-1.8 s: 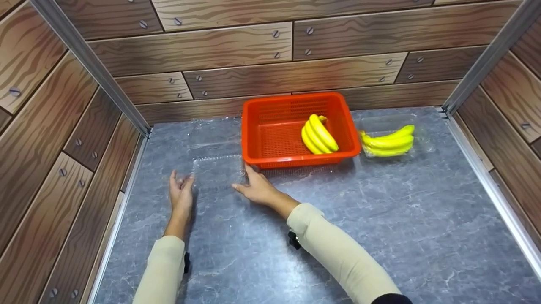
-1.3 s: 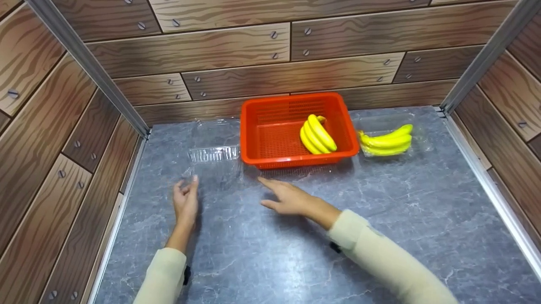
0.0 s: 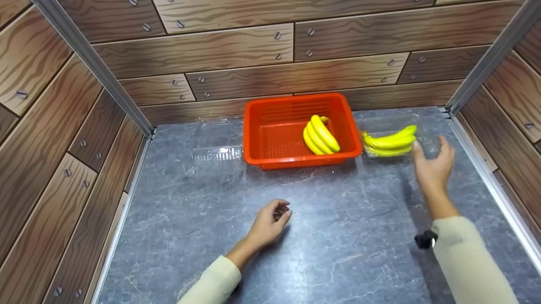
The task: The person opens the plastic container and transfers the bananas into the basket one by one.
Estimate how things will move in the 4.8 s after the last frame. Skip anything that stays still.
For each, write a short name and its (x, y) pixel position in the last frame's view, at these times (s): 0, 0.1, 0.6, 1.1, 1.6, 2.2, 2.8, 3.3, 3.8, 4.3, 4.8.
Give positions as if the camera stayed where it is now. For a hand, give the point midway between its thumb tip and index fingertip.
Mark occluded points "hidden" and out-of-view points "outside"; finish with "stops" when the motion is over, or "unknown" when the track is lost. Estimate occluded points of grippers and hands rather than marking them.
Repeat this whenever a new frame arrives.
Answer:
clear plastic clamshell container: (393, 138) (393, 138) (393, 138) (395, 141) (400, 159) (398, 169) (391, 176) (371, 188) (338, 197) (330, 199) (331, 199)
bunch of yellow bananas: (391, 144) (391, 144) (390, 144) (392, 148) (397, 167) (395, 177) (390, 185) (368, 197) (336, 205) (327, 208) (329, 208)
left hand: (297, 211) (299, 213) (300, 214) (299, 208) (327, 198) (381, 179) (376, 191) (353, 206) (319, 213) (307, 212) (332, 205)
right hand: (429, 144) (436, 138) (428, 136) (430, 141) (435, 159) (433, 168) (426, 176) (404, 188) (371, 196) (362, 198) (364, 201)

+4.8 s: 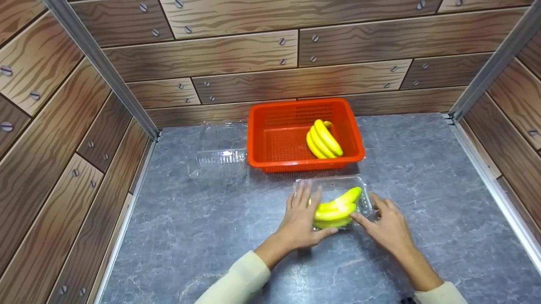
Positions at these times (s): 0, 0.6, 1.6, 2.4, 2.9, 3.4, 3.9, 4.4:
left hand: (334, 208) (353, 206) unknown

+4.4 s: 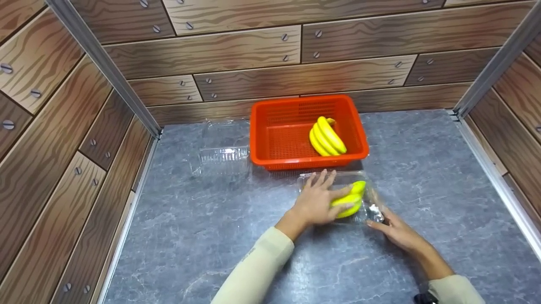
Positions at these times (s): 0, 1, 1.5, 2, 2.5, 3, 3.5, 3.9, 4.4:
left hand: (359, 200) (358, 202) (357, 203) (351, 203) (344, 201) (343, 197) (343, 191) (343, 187) (344, 185)

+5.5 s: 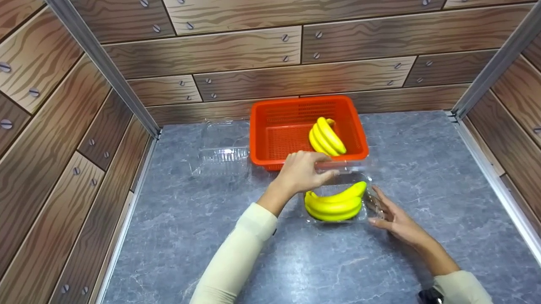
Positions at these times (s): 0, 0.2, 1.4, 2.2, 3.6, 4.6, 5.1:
bunch of yellow bananas: (336, 205) (336, 205) (336, 205) (336, 205) (338, 214) (337, 200) (318, 198)
left hand: (341, 171) (338, 156) (333, 147) (353, 194) (353, 216) (348, 203) (328, 201)

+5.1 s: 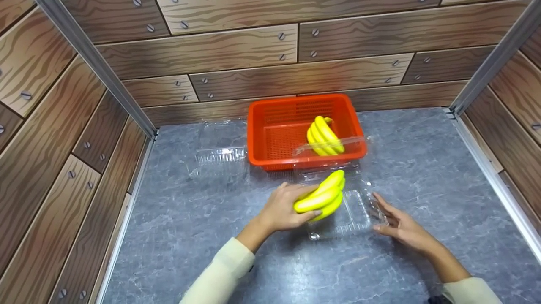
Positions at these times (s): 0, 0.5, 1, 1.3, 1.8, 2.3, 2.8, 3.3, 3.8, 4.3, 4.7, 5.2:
bunch of yellow bananas: (316, 199) (294, 197) (271, 197) (256, 190) (255, 158) (273, 130) (292, 127) (292, 137) (294, 142) (296, 143) (296, 143) (292, 147)
left hand: (326, 201) (305, 200) (278, 199) (264, 191) (263, 166) (281, 139) (300, 136) (303, 143) (304, 148) (302, 150) (302, 149) (297, 141)

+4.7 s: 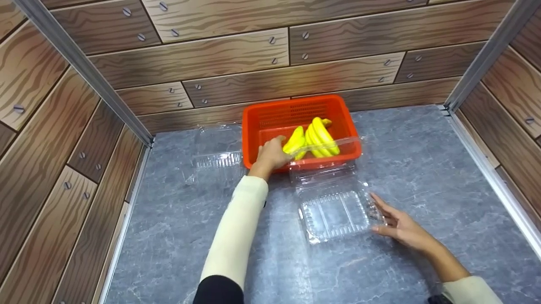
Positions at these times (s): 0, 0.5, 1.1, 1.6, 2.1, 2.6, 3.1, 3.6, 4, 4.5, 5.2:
clear plastic clamshell container: (333, 191) (333, 191) (334, 192) (334, 192) (335, 194) (356, 197) (378, 196) (395, 191) (401, 181) (403, 173) (397, 167)
left hand: (298, 151) (292, 144) (287, 178) (305, 198) (313, 198) (331, 200) (352, 200) (372, 193) (378, 188) (379, 188) (379, 199)
right hand: (376, 212) (376, 212) (375, 211) (375, 210) (369, 201) (389, 203) (410, 205) (431, 200) (439, 194) (446, 184) (444, 184)

